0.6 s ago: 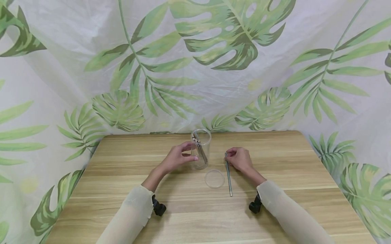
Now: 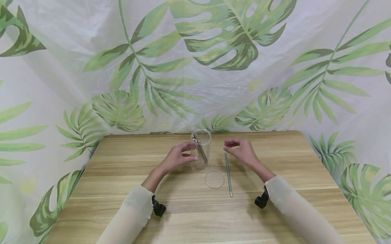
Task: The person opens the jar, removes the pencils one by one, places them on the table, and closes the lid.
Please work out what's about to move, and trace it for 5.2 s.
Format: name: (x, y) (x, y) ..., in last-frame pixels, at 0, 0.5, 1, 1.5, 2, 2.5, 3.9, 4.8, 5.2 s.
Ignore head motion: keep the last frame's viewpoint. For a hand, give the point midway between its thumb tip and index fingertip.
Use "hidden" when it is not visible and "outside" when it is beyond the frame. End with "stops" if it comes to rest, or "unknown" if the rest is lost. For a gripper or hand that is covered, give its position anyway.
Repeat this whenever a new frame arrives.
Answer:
right hand: (216, 145) (213, 135) (206, 130) (198, 134) (194, 140) (194, 141) (190, 143) (190, 140) (190, 136)

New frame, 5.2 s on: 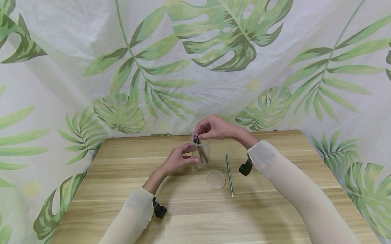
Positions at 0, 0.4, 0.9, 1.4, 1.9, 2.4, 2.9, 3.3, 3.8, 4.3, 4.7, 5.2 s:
black striped pencil: (200, 149) (201, 145) (201, 141) (204, 135) (208, 127) (216, 119) (225, 117) (233, 124) (241, 138) (244, 150) (244, 161) (241, 169)
right hand: (190, 137) (193, 131) (196, 125) (201, 117) (208, 107) (220, 99) (229, 98) (234, 102) (234, 114) (234, 127) (232, 138) (231, 148)

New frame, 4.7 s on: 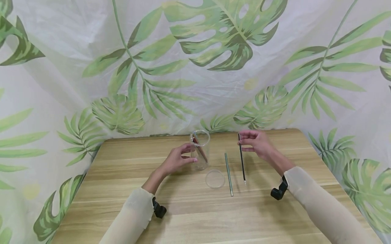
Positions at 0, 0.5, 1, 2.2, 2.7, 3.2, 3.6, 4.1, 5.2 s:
black striped pencil: (242, 159) (240, 168) (237, 172) (236, 174) stops
right hand: (231, 137) (230, 147) (227, 152) (224, 156) (223, 156) (223, 156) (222, 156) (221, 148) (206, 132)

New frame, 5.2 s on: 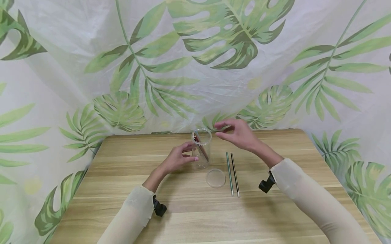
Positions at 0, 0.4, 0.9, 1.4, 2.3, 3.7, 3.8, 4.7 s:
red pencil: (202, 148) (202, 148) (202, 148) (202, 148) (203, 149) (202, 145) (202, 144) (204, 136)
right hand: (208, 131) (198, 131) (193, 133) (190, 137) (189, 139) (188, 131) (189, 130) (193, 119)

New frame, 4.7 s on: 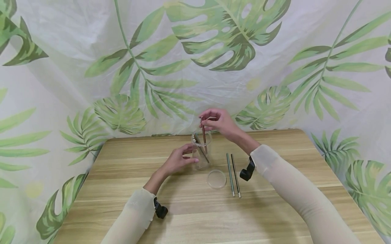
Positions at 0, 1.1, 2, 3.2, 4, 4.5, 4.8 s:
red pencil: (204, 137) (212, 122) (227, 117) (244, 149) (244, 169) (242, 173) (242, 174)
right hand: (193, 121) (213, 101) (231, 96) (236, 127) (233, 148) (233, 152) (231, 154)

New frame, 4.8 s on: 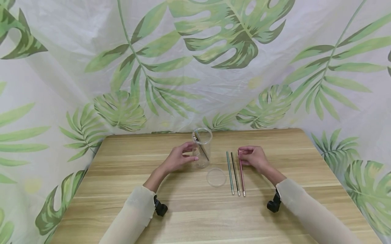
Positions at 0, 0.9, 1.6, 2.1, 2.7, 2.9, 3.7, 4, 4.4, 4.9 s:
right hand: (231, 153) (228, 155) (228, 156) (228, 156) (224, 146) (222, 141) (213, 132) (208, 131) (201, 131) (195, 133)

